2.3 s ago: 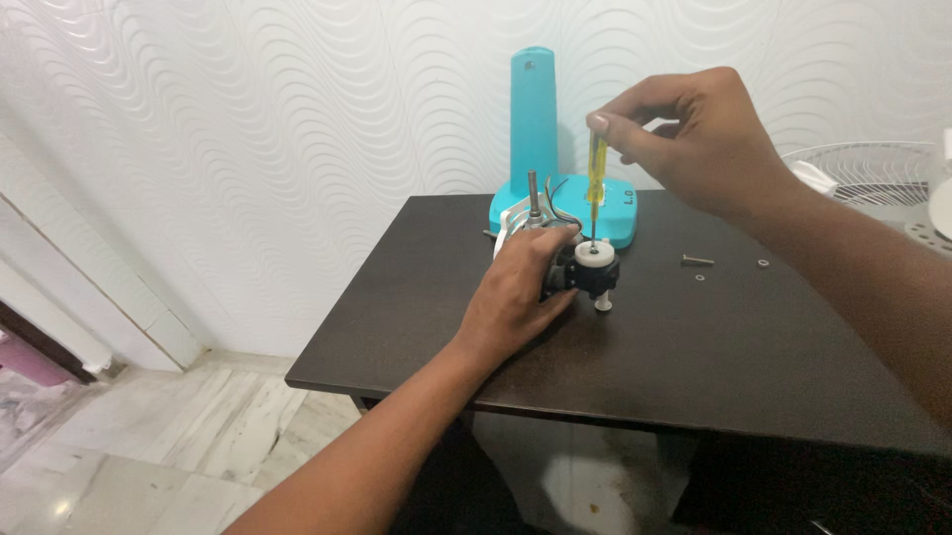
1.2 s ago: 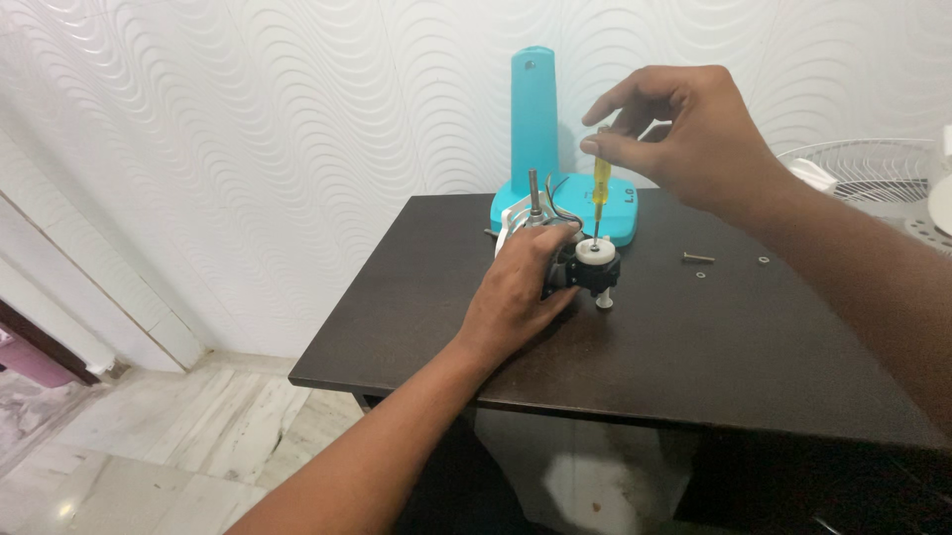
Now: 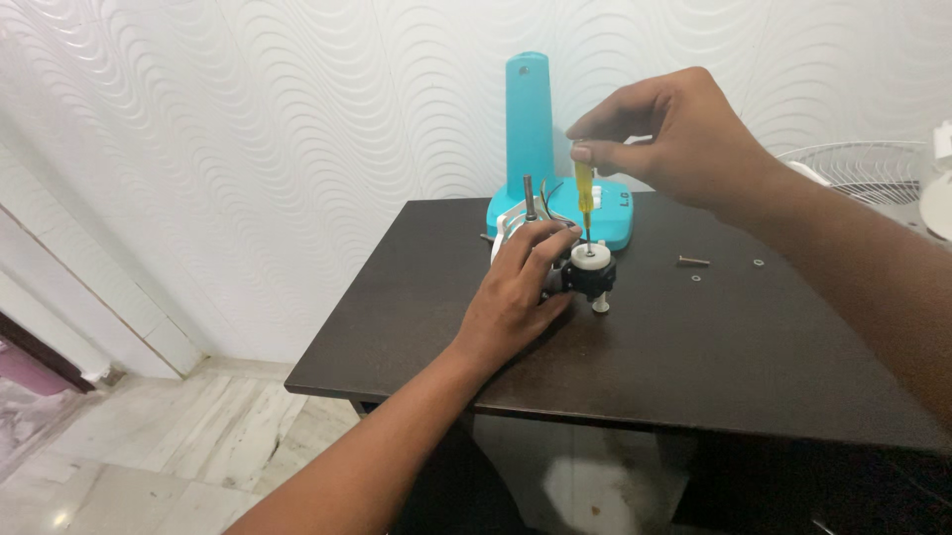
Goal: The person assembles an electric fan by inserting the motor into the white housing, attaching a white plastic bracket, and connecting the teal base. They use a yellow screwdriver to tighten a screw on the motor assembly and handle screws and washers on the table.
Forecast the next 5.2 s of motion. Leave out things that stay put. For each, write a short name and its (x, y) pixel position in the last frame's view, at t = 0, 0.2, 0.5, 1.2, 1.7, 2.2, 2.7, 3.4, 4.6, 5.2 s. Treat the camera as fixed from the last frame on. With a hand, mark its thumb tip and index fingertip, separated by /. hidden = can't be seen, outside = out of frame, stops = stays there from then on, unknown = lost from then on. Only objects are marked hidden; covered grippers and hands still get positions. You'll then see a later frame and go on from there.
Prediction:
yellow screwdriver: (585, 189) (590, 189) (593, 190) (581, 193) (583, 193) (588, 196) (581, 199) (591, 192) (593, 189) (620, 145)
left hand: (571, 296)/(576, 230) (571, 296)/(578, 234) (571, 298)/(579, 236) (567, 300)/(578, 244) (567, 302)/(574, 258) stops
right hand: (581, 153)/(577, 141) (582, 149)/(584, 137) (588, 160)/(591, 147) (579, 159)/(564, 149) (578, 171)/(559, 142) (580, 183)/(580, 152) (566, 197)/(581, 167) (582, 226)/(576, 213) (573, 220)/(605, 212) (610, 164)/(633, 64)

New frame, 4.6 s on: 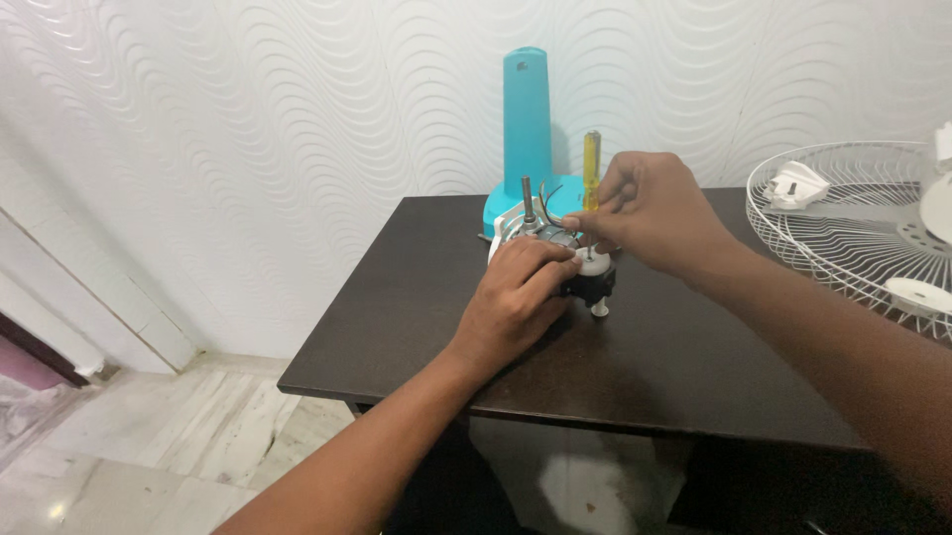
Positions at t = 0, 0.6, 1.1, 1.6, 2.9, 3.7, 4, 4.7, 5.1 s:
yellow screwdriver: (591, 190) (614, 147) (599, 184) (590, 188) (589, 190) (586, 190) (585, 191) (688, 165) (730, 309)
right hand: (570, 222)/(602, 213) (607, 166)/(631, 65) (590, 175)/(605, 127) (579, 188)/(595, 131) (596, 172)/(585, 153) (576, 172)/(584, 171) (573, 172)/(586, 168) (709, 129)/(719, 145) (728, 324)/(742, 311)

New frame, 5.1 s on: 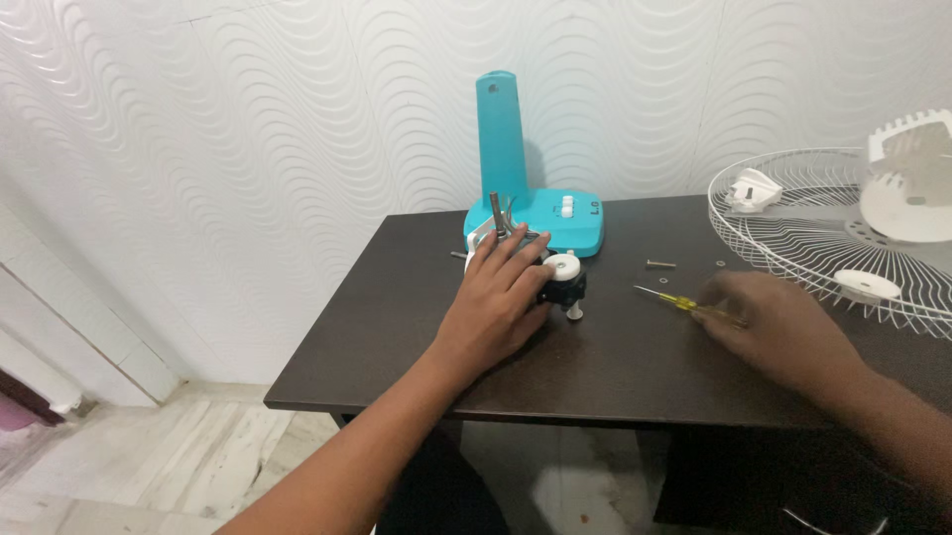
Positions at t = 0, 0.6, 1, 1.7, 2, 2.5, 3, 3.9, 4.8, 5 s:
yellow screwdriver: (687, 305) (699, 307) (701, 308) stops
grey metal fan motor assembly: (524, 260) (540, 268) (549, 271) (558, 279) (564, 272) (553, 281) (553, 281) (553, 281) (549, 268) (555, 272)
white plastic motor housing: (909, 178) (909, 178) (909, 178) (909, 178) (909, 178) (924, 181) (941, 146) (484, 222) (400, 271) (399, 273)
left hand: (548, 307)/(553, 268) (545, 296)/(551, 249) (554, 299)/(578, 256) (568, 304)/(602, 270) (569, 276)/(584, 228) (493, 264)/(491, 239) (494, 261)/(498, 247) (424, 212)/(481, 213) (391, 282)/(334, 270) (391, 287)/(325, 273)
right hand: (699, 321)/(712, 308) (694, 316)/(698, 301) (695, 317)/(698, 299) (688, 316)/(692, 296) (708, 302)/(708, 276) (890, 136)/(905, 115) (869, 135)/(881, 120) (545, 246)/(540, 223) (528, 296)/(570, 247) (531, 293)/(583, 248)

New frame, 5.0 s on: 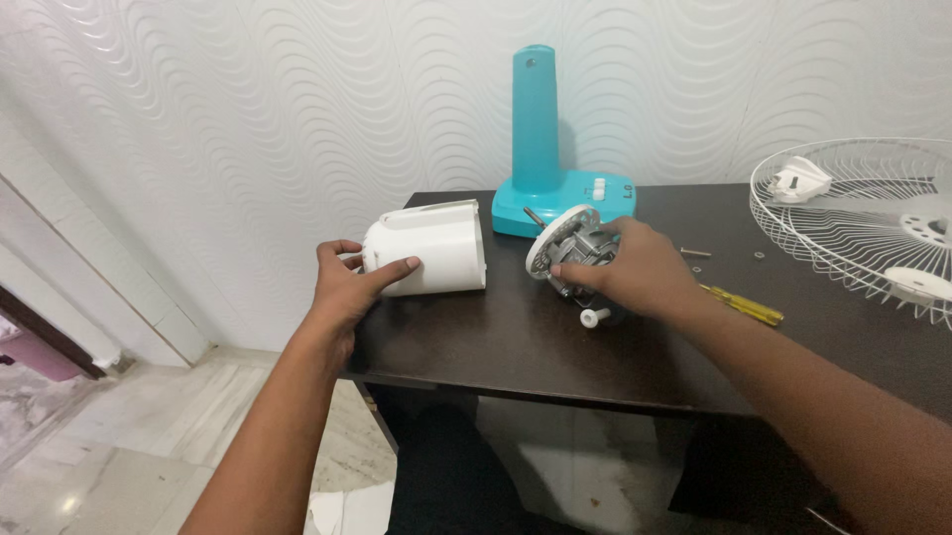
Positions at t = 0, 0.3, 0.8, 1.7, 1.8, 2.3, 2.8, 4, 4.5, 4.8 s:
grey metal fan motor assembly: (583, 257) (598, 256) (621, 236) (654, 220) (659, 220) (652, 225) (654, 231) (694, 231) (702, 228) (703, 222)
white plastic motor housing: (427, 248) (428, 248) (416, 271) (416, 271) (416, 271) (459, 263) stops
left hand: (416, 262)/(351, 246) (433, 252)/(362, 223) (529, 306)/(514, 274) (552, 308)/(531, 270) (514, 300)/(463, 232) (496, 312)/(459, 231) (658, 281)/(600, 206) (625, 259)/(643, 227) (649, 228)/(652, 219) (673, 246)/(648, 216)
right hand: (557, 277)/(613, 235) (578, 267)/(624, 245) (605, 216)/(622, 239) (688, 171)/(645, 204) (687, 171)/(647, 205) (679, 181)/(642, 212) (671, 195)/(649, 207) (712, 246)/(709, 178) (737, 217)/(692, 212) (732, 217)/(691, 205)

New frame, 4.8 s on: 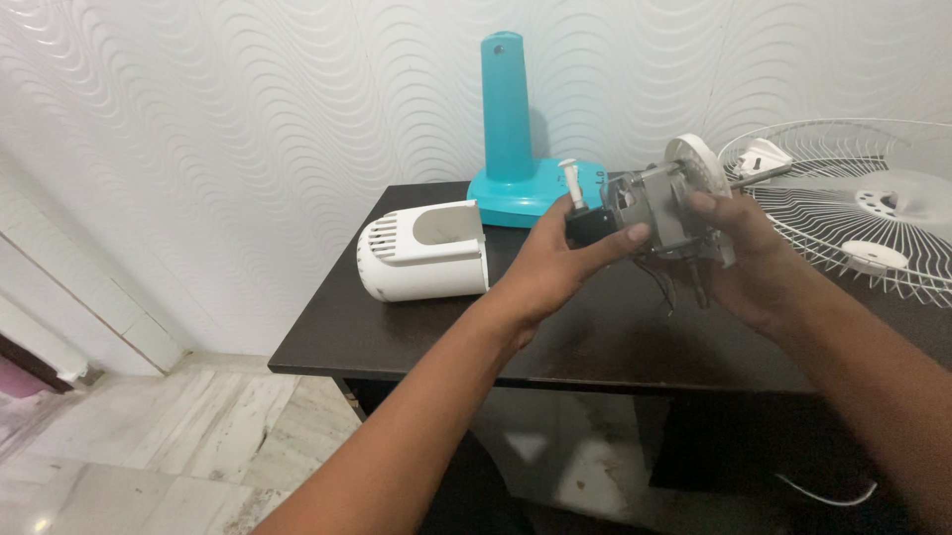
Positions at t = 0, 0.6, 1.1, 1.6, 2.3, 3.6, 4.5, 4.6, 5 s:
grey metal fan motor assembly: (659, 205) (662, 196) (661, 193) (662, 189) (658, 196) (635, 166) (618, 194) (614, 196) (620, 207)
white plastic motor housing: (422, 251) (422, 251) (422, 251) (422, 251) (446, 261) (499, 232) (510, 234) (513, 233) (525, 242)
left hand: (633, 230)/(610, 203) (586, 190)/(599, 191) (588, 193)/(604, 183) (469, 259)/(430, 141) (386, 239)/(380, 241) (470, 284)/(464, 213) (486, 295)/(476, 206) (490, 296)/(480, 205) (498, 310)/(493, 213)
right hand: (685, 198)/(651, 191) (695, 195)/(658, 171) (689, 198)/(656, 152) (684, 209)/(664, 150) (676, 211)/(656, 160) (654, 194)/(652, 101) (655, 244)/(648, 121) (655, 246)/(646, 117) (646, 265)/(628, 124)

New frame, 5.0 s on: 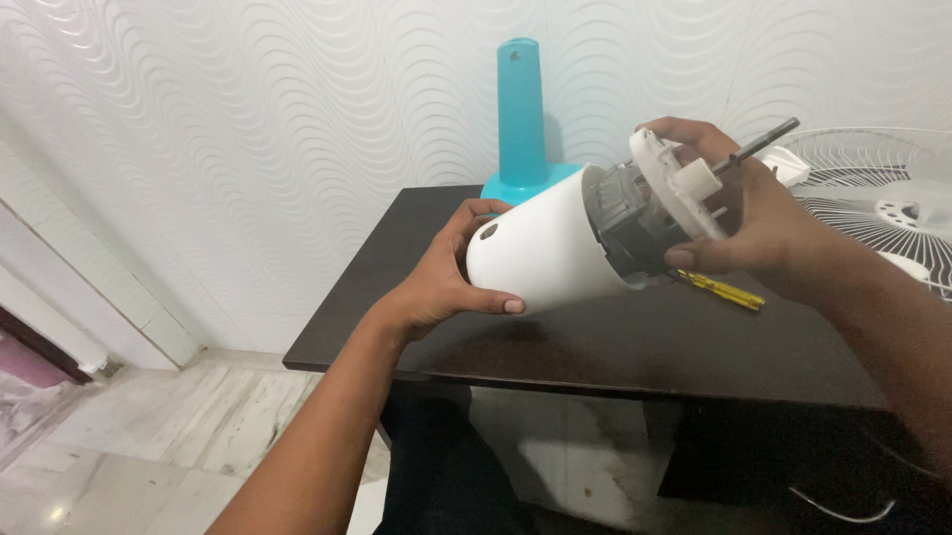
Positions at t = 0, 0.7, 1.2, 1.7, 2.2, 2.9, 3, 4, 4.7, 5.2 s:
grey metal fan motor assembly: (643, 213) (628, 220) (621, 205) (612, 202) (606, 190) (609, 190) (608, 190) (594, 194) (592, 189) (586, 172)
white plastic motor housing: (544, 245) (574, 260) (589, 252) (592, 248) (591, 246) (596, 239) (595, 238) (586, 243) (584, 239) (583, 229)
left hand: (516, 312)/(512, 215) (572, 334)/(557, 216) (593, 318)/(563, 213) (588, 315)/(562, 209) (592, 309)/(559, 207) (635, 270)/(567, 163) (633, 271)/(569, 164) (625, 269)/(560, 171) (598, 266)/(590, 172) (623, 267)/(535, 158)
right hand: (668, 271)/(653, 129) (649, 281)/(622, 164) (625, 269)/(604, 156) (608, 253)/(590, 163) (593, 245)/(585, 168) (589, 244)/(593, 169) (588, 244)/(593, 170) (576, 248)/(577, 177) (569, 245)/(577, 174) (556, 200)/(593, 156)

